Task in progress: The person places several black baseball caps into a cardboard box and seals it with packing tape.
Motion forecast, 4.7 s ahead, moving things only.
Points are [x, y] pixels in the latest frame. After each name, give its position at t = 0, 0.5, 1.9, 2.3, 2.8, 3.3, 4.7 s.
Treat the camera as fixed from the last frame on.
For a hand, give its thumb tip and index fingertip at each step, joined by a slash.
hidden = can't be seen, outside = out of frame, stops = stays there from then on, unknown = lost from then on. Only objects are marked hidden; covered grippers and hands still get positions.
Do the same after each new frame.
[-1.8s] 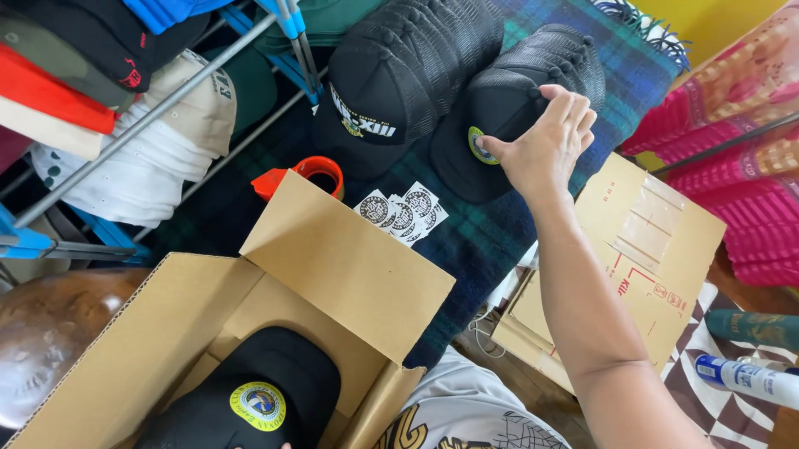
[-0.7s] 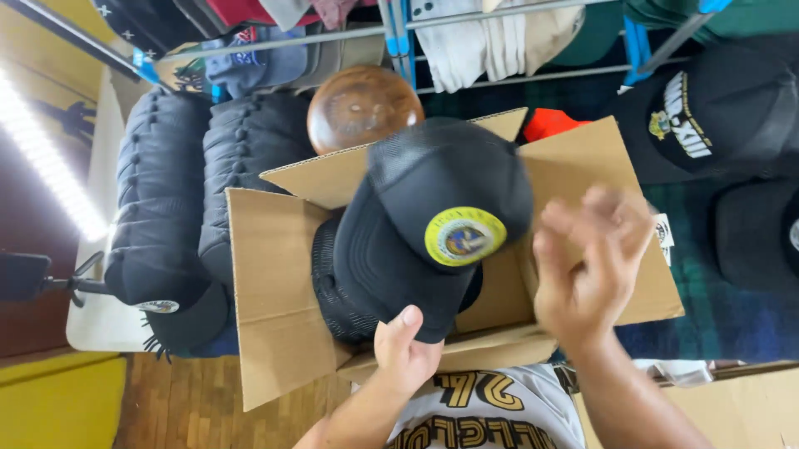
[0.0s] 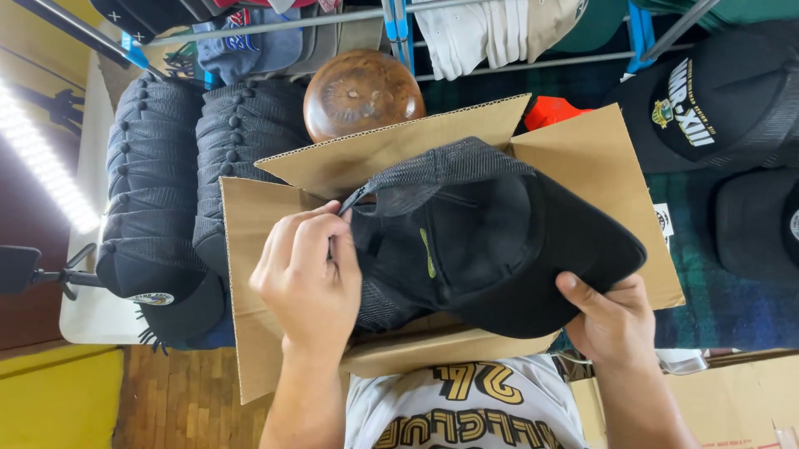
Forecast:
black mesh cap with yellow round logo: [481, 243] [404, 239] [430, 232] [464, 240] [485, 237] [482, 225] [455, 254]
black and white logo sticker: hidden hidden [678, 250] [577, 256] [461, 262] [471, 257] hidden
left hand: [337, 207]/[341, 234] [413, 306]/[421, 251] [426, 296]/[409, 251] [444, 317]/[443, 271] [456, 312]/[443, 305] [456, 321]/[458, 284] [430, 309]/[417, 273]
right hand: [566, 277]/[570, 235] [498, 298]/[490, 254] [751, 223]/[669, 239] [466, 222]/[443, 223] [456, 236]/[453, 219] [527, 280]/[543, 282] [422, 305]/[445, 219]

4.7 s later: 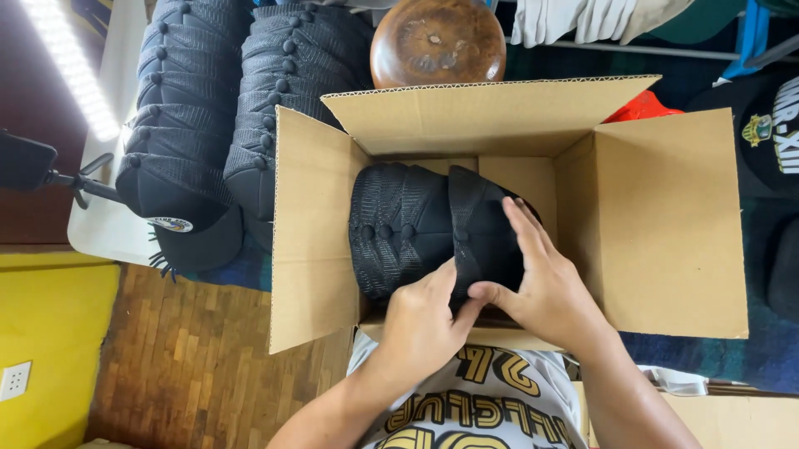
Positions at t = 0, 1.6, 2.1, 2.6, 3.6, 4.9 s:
black mesh cap with yellow round logo: [489, 237] [429, 229] stops
black mesh cap with white-ringed round logo: [787, 281] [787, 281] [795, 260] outside [466, 196] [420, 203]
left hand: [479, 292]/[472, 253] [487, 278]/[469, 227] unknown
right hand: [470, 286]/[507, 200] outside outside outside [548, 416]/[587, 273] [571, 296]/[579, 252]

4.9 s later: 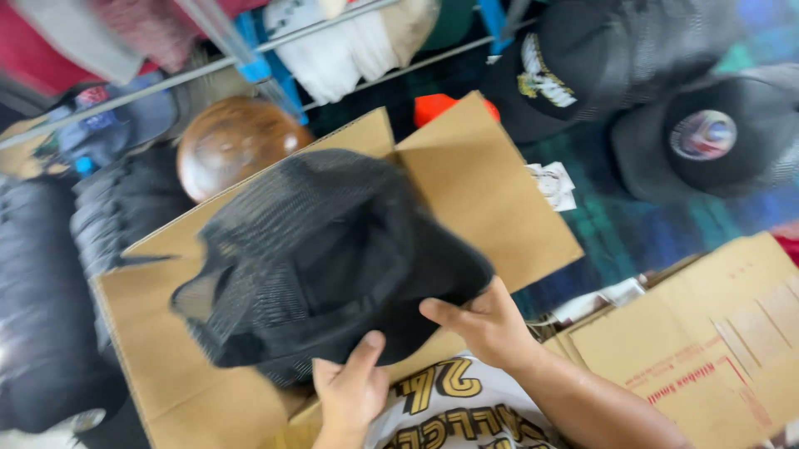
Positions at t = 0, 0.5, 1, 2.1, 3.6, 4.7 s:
black mesh cap with white-ringed round logo: [331, 262] [316, 270] [303, 278] [414, 229] [420, 237] [378, 266]
right hand: [422, 300]/[419, 257] [551, 180]/[568, 163] [549, 173]/[569, 179] [439, 225]/[460, 240] [474, 295]/[478, 292] [358, 316]/[351, 248]

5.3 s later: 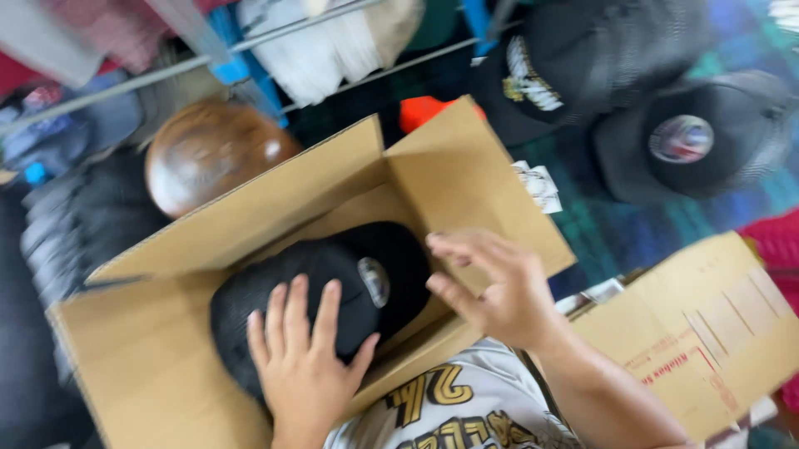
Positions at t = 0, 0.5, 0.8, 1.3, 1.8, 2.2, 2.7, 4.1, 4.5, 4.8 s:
black mesh cap with red and blue round logo: [680, 140] [690, 134] [686, 138] [744, 143] [467, 266] [336, 356] [361, 302] [322, 273] [307, 274] [310, 281]
black and white logo sticker: hidden hidden hidden hidden hidden hidden hidden [535, 173] [550, 166] [605, 123]
right hand: [430, 281]/[431, 247] [712, 112]/[786, 102] [681, 117]/[783, 102] [749, 111]/outside [590, 213]/[559, 139] outside/[411, 313] [460, 284]/[447, 251] [535, 175]/[540, 176] [554, 173]/[557, 163] [626, 132]/[622, 142]

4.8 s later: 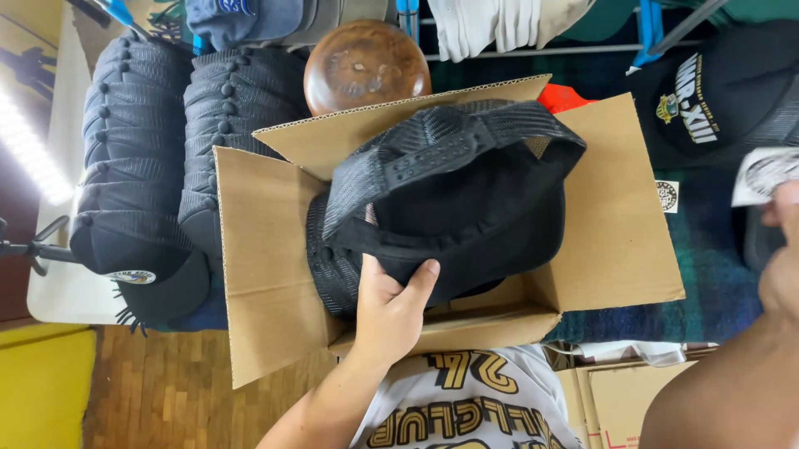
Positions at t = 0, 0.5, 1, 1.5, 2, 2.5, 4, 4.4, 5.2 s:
black mesh cap with red and blue round logo: [449, 200] [476, 202] [471, 197] [479, 193] [486, 186] [522, 224] [463, 242] [466, 239] [462, 230]
black and white logo sticker: [765, 175] [480, 214] [474, 218] [477, 211] [490, 210] hidden hidden hidden hidden
nested stack of black mesh caps: [332, 264] [332, 264] [332, 264] [332, 264] [332, 264] [332, 264] [343, 229] [355, 243] [352, 233]
left hand: [430, 262]/[404, 234] [449, 265]/[437, 229] [442, 260]/[429, 226] [446, 258]/[434, 213] [447, 271]/[432, 240] [538, 359]/[505, 210] [402, 257]/[371, 217] [372, 292]/[302, 225] [324, 268]/[312, 232]
right hand: [788, 191]/[775, 201] [500, 185]/[499, 181] [492, 226]/[495, 210] [494, 241]/[460, 216] [551, 272]/[644, 219] [595, 307]/[583, 283] [449, 255]/[457, 198] [450, 256]/[455, 193] [446, 251]/[455, 180]

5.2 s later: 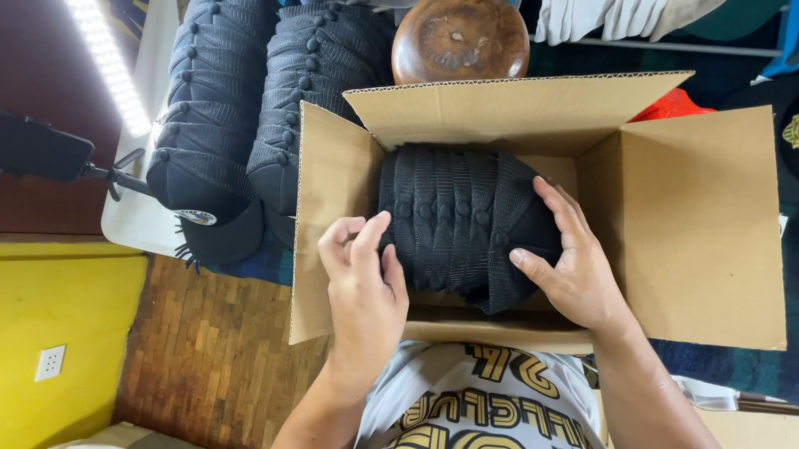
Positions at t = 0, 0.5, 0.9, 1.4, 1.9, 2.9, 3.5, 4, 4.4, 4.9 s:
black mesh cap with red and blue round logo: [522, 231] [516, 231] [511, 235] [508, 232] [511, 241] [484, 231] stops
nested stack of black mesh caps: [427, 218] [418, 223] [413, 224] [414, 217] [416, 216] [449, 177] stops
left hand: [386, 248]/[384, 209] [370, 280]/[408, 238] [419, 269]/[404, 239] [443, 274]/[434, 232] [482, 287]/[467, 245] [537, 289]/[523, 232] unknown
right hand: [513, 252]/[535, 179] [510, 249]/[533, 183] [502, 251]/[525, 184] [504, 249]/[529, 185] [512, 247]/[539, 185] [784, 259]/[781, 241] outside outside outside outside/[704, 284]

